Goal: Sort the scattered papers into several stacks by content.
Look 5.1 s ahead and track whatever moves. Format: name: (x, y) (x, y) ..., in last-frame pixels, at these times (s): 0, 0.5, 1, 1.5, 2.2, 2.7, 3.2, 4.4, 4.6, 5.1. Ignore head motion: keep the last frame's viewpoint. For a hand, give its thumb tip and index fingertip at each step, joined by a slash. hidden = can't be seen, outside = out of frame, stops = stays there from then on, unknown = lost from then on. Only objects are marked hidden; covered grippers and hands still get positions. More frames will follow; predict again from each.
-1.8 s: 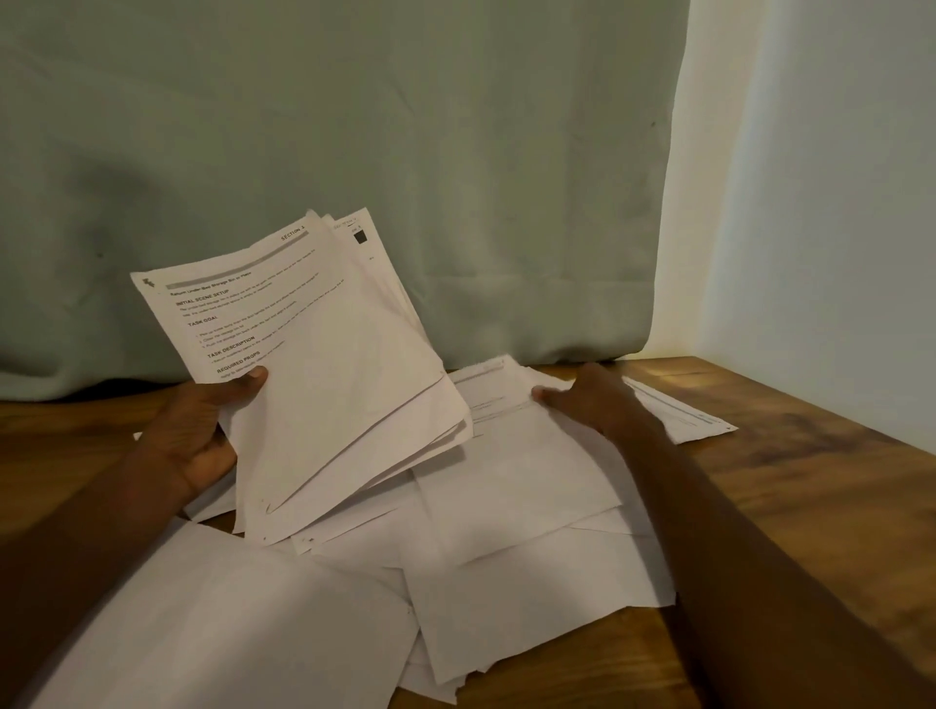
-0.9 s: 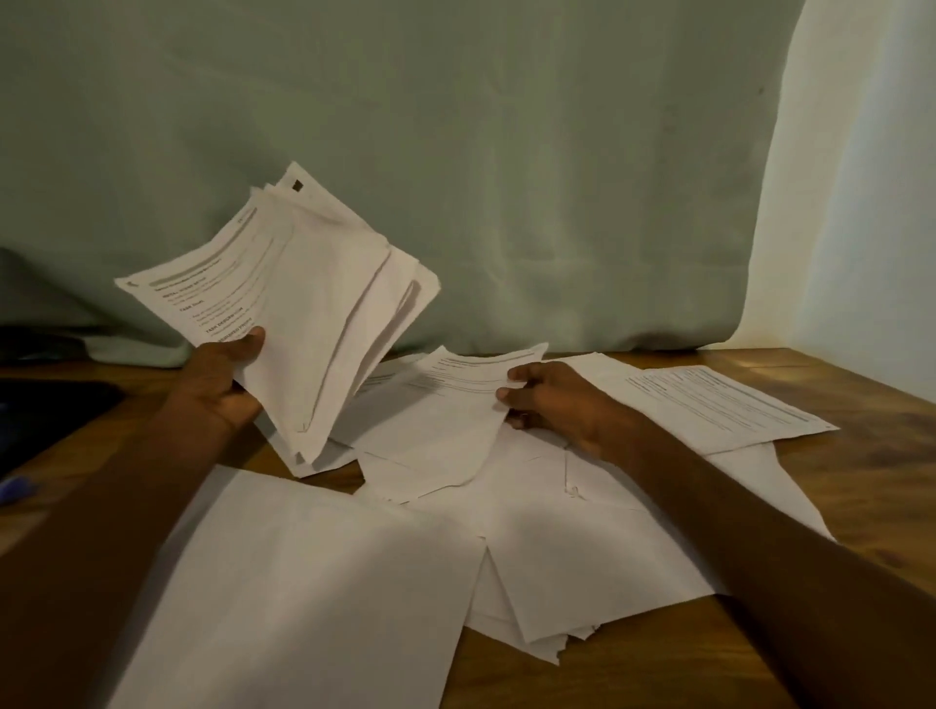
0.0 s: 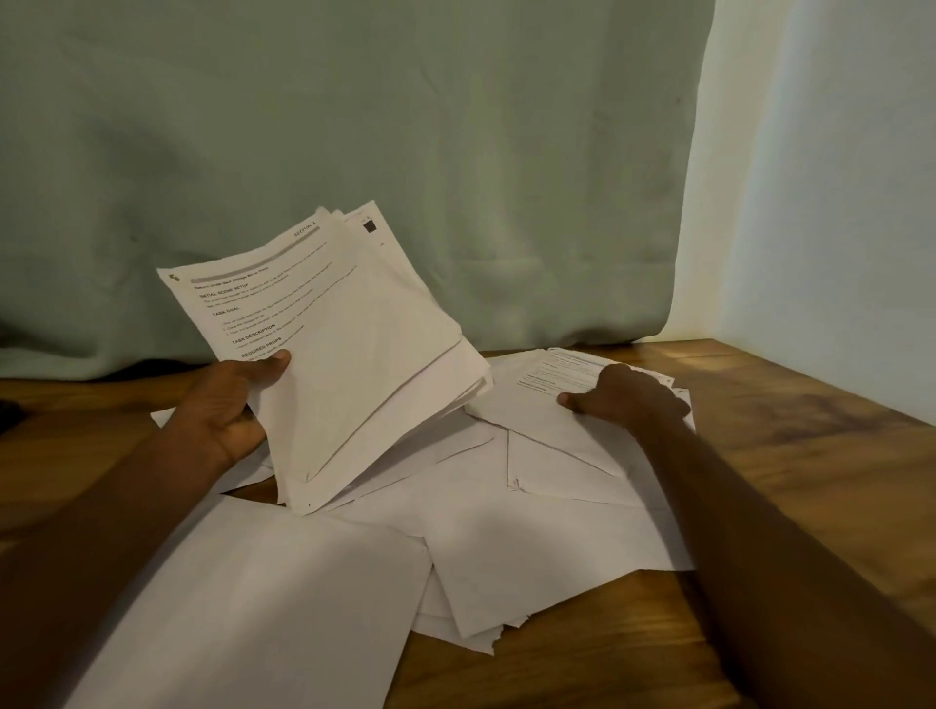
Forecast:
stack of printed papers: (333, 351) (341, 357) (347, 356) (315, 336) (288, 315) (233, 296) (351, 355) (339, 347) (347, 337) (360, 344)
printed sheet with grey header: (556, 406) (574, 403) (556, 301) (512, 315) (461, 321) (382, 384) hidden hidden hidden hidden
printed sheet with grey header: (563, 474) (563, 474) (563, 474) (563, 474) (563, 474) (563, 474) (587, 428) (593, 283) (617, 246) (507, 309)
left hand: (289, 358)/(286, 332) (295, 362)/(293, 333) (291, 358)/(294, 326) (268, 344)/(269, 319) (251, 341)/(247, 310) (217, 338)/(206, 319) (296, 357)/(287, 333) (291, 351)/(293, 317) stops
right hand: (547, 399)/(597, 388) (617, 390)/(662, 372) (606, 294)/(612, 286) (557, 308)/(565, 307) (504, 345)/(508, 331) (427, 392)/(431, 386) (560, 406)/(612, 392) (664, 260)/(665, 264) (697, 247)/(699, 242) (525, 287)/(514, 283)

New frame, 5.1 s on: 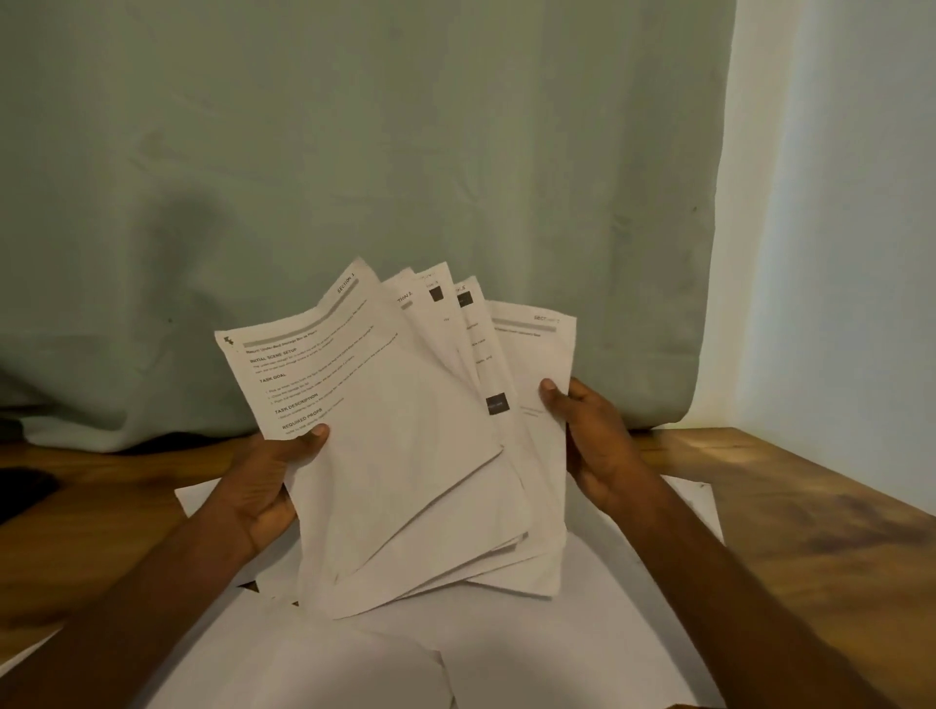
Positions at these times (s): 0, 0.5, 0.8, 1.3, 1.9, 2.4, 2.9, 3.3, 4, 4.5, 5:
stack of printed papers: (383, 431) (376, 437) (414, 450) (431, 345) (441, 369) (201, 344) (33, 394) (38, 365) (13, 403) (42, 382) (321, 377)
printed sheet with grey header: (534, 424) (542, 380) (533, 375) (579, 318) hidden hidden hidden hidden hidden hidden hidden
sheet with two black bands: (300, 658) (300, 658) (300, 658) (300, 658) (300, 658) (300, 658) outside outside (258, 469) (369, 430) (128, 540)
left hand: (322, 437)/(320, 398) (321, 433)/(317, 401) (352, 442)/(356, 406) (366, 406)/(358, 360) (378, 430)/(373, 397) (183, 404)/(150, 394) (35, 464)/(9, 447) (20, 457)/(32, 451) (60, 470)/(70, 431) (83, 454)/(83, 434) (323, 425)/(329, 422)
right hand: (547, 382)/(535, 377) (519, 394)/(519, 382) (510, 389)/(493, 390) (509, 391)/(521, 362) (521, 377)/(524, 359) (435, 436)/(427, 419) outside (165, 587)/(160, 569) (373, 407)/(353, 398) (412, 460)/(411, 455) (492, 464)/(513, 460)

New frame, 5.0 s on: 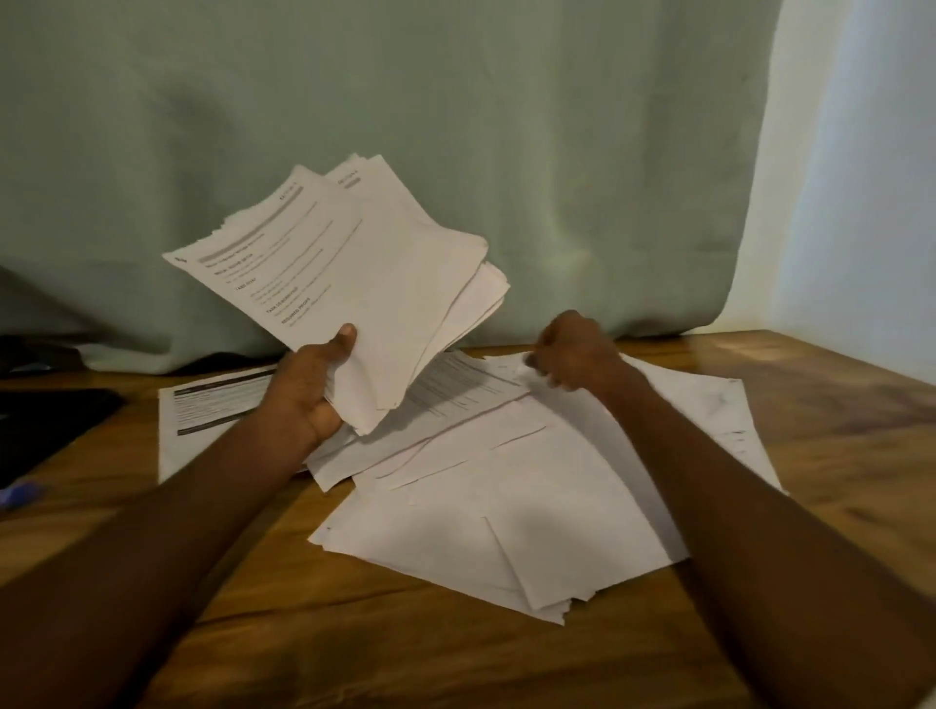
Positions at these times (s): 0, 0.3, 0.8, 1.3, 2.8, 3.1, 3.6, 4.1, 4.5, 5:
stack of printed papers: (351, 285) (349, 317) (334, 312) (345, 315) (264, 288) (269, 279) (279, 278) (325, 298) (332, 303) (333, 304)
printed sheet with grey header: (570, 497) (557, 493) (551, 479) (580, 445) (479, 364) (453, 365) (364, 440) stops
Washing Vegetables sheet: hidden hidden hidden hidden (551, 492) (551, 492) (551, 492) (557, 451) (549, 443) (597, 404)
left hand: (358, 331)/(363, 330) (353, 362)/(346, 346) (339, 357)/(331, 342) (348, 361)/(342, 343) (274, 338)/(269, 326) (277, 329)/(269, 316) (284, 328)/(280, 320) (325, 343)/(326, 343) (331, 350)/(329, 339) (333, 350)/(330, 342)
right hand: (524, 365)/(544, 362) (527, 413)/(566, 392) (508, 427)/(560, 393) (576, 385)/(598, 363) (532, 338)/(537, 337) (523, 333)/(532, 333) (494, 369)/(491, 369) (549, 411)/(578, 366) (557, 393)/(605, 378) (625, 338)/(650, 304)

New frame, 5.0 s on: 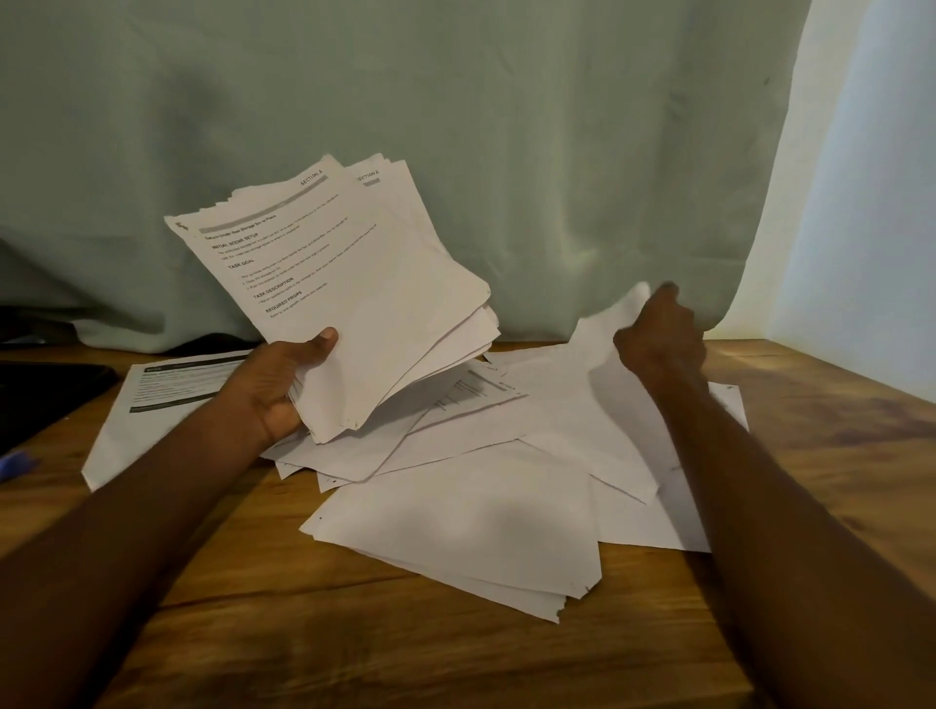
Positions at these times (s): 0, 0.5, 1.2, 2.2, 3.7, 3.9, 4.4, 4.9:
stack of printed papers: (336, 289) (278, 262) (268, 261) (271, 261) (358, 292) (351, 289) (331, 281) (287, 266)
Washing Vegetables sheet: (600, 402) (510, 355) (452, 420) (485, 322) (408, 434) (408, 434) (408, 434) hidden
Oil Bottle Refill sheet: hidden hidden hidden hidden (638, 271) (633, 259) (546, 333) (455, 440)
left hand: (334, 336)/(332, 328) (290, 311)/(279, 306) (279, 317)/(266, 305) (284, 314)/(276, 302) (349, 339)/(347, 314) (343, 336)/(343, 313) (330, 328)/(325, 311) (295, 320)/(278, 312)
right hand: (627, 339)/(654, 306) (413, 382)/(429, 338) (478, 402)/(513, 377) (527, 324)/(550, 333) (643, 301)/(650, 300) (643, 276)/(613, 278) (596, 321)/(573, 325) (479, 433)/(472, 414)

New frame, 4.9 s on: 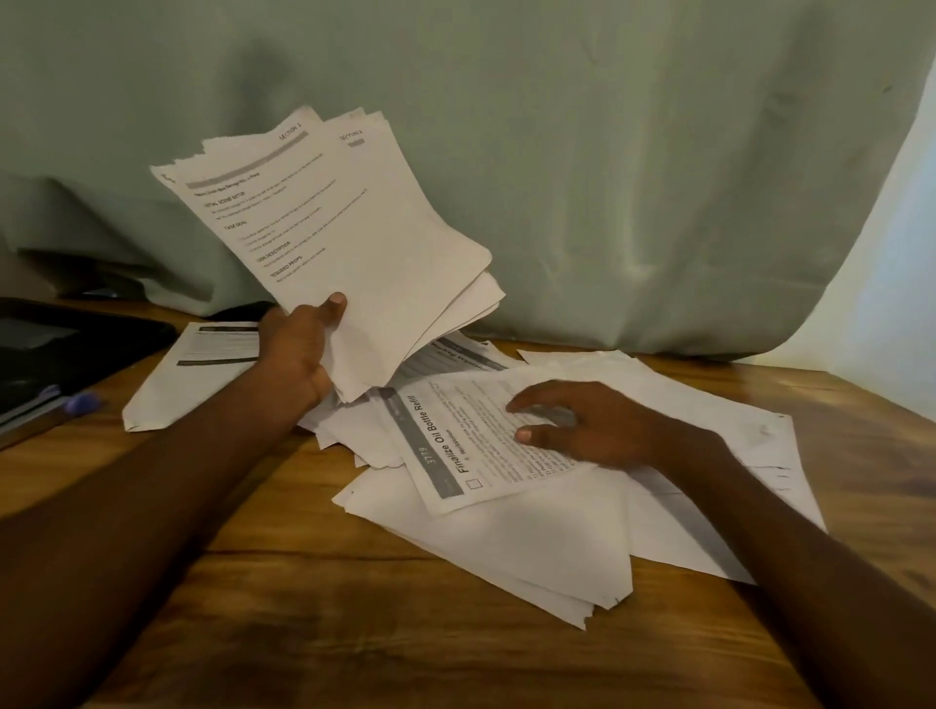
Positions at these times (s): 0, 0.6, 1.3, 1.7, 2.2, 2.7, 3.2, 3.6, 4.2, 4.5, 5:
stack of printed papers: (344, 246) (353, 250) (361, 253) (371, 252) (411, 272) (404, 272) (401, 274) (411, 277) (374, 263) (375, 264) (404, 248)
Oil Bottle Refill sheet: (497, 431) (525, 450) (542, 382) (467, 394) (482, 425) (482, 425) (482, 425) hidden hidden hidden hidden
printed sheet with grey header: hidden hidden hidden hidden (615, 403) (680, 256) (581, 394) (502, 506) (525, 409) (528, 393) (458, 396)
left hand: (346, 298)/(330, 289) (355, 301)/(342, 292) (366, 304)/(357, 289) (370, 300)/(361, 285) (401, 317)/(393, 296) (392, 315)/(388, 297) (394, 317)/(390, 301) (398, 322)/(390, 301) (375, 307)/(365, 289) (375, 306)/(369, 293) (399, 303)/(409, 297)
right hand: (515, 430)/(508, 411) (525, 416)/(557, 384) (591, 358)/(596, 358) (580, 361)/(574, 361) (585, 419)/(628, 394) (692, 299)/(666, 286) unknown

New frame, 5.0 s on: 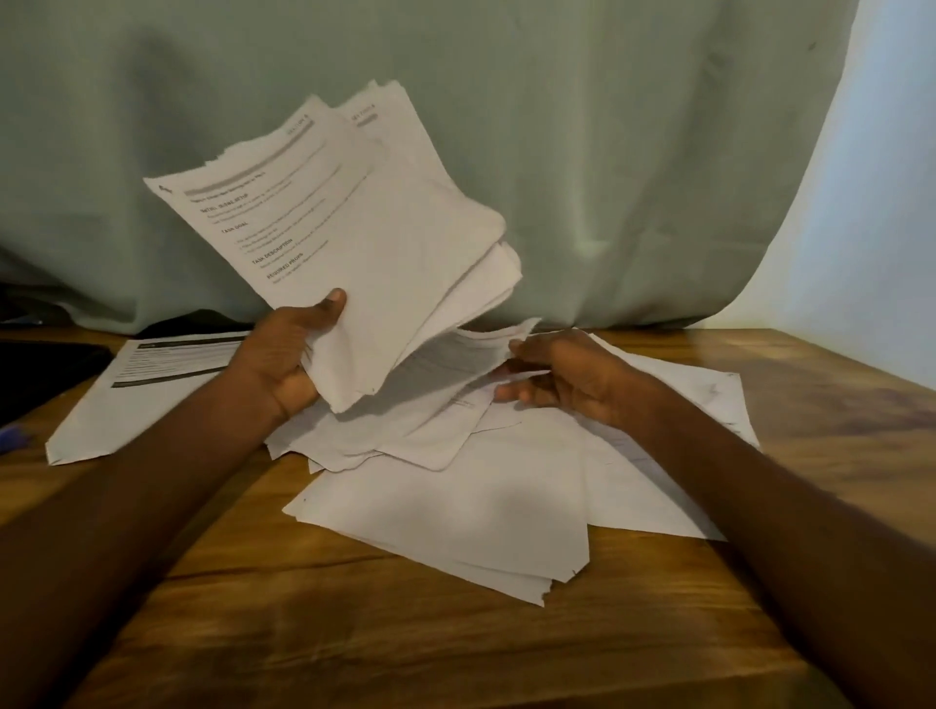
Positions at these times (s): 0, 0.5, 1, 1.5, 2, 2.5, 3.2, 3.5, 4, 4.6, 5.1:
stack of printed papers: (344, 241) (372, 270) (377, 282) (376, 283) (374, 281) (373, 263) (361, 255) (328, 228) (372, 267) (383, 280) (396, 280)
printed sheet with grey header: (417, 387) (441, 403) (441, 403) (441, 403) hidden hidden hidden hidden hidden hidden hidden
sheet with two black bands: (468, 504) (466, 492) (585, 470) (616, 427) (624, 257) (582, 252) (576, 317) (472, 344) (481, 392) stops
blank white sheet: hidden hidden (515, 478) (515, 478) (515, 478) (515, 478) (515, 478) (515, 478) (519, 469) (592, 461) (605, 458)
left hand: (345, 299)/(355, 292) (363, 322)/(363, 301) (367, 331)/(362, 305) (369, 331)/(363, 306) (364, 328)/(362, 301) (378, 302)/(365, 287) (354, 312)/(353, 291) (336, 288)/(340, 266) (365, 318)/(364, 295) (373, 331)/(370, 308) (386, 335)/(384, 310)
right hand: (513, 352)/(501, 353) (514, 418)/(547, 385) (517, 415)/(554, 384) (541, 416)/(578, 383) (653, 280)/(658, 276) (607, 273)/(599, 265) (604, 317)/(602, 321) (525, 336)/(517, 348) (552, 393)/(587, 385) (542, 400)/(590, 372) (520, 427)/(568, 387)

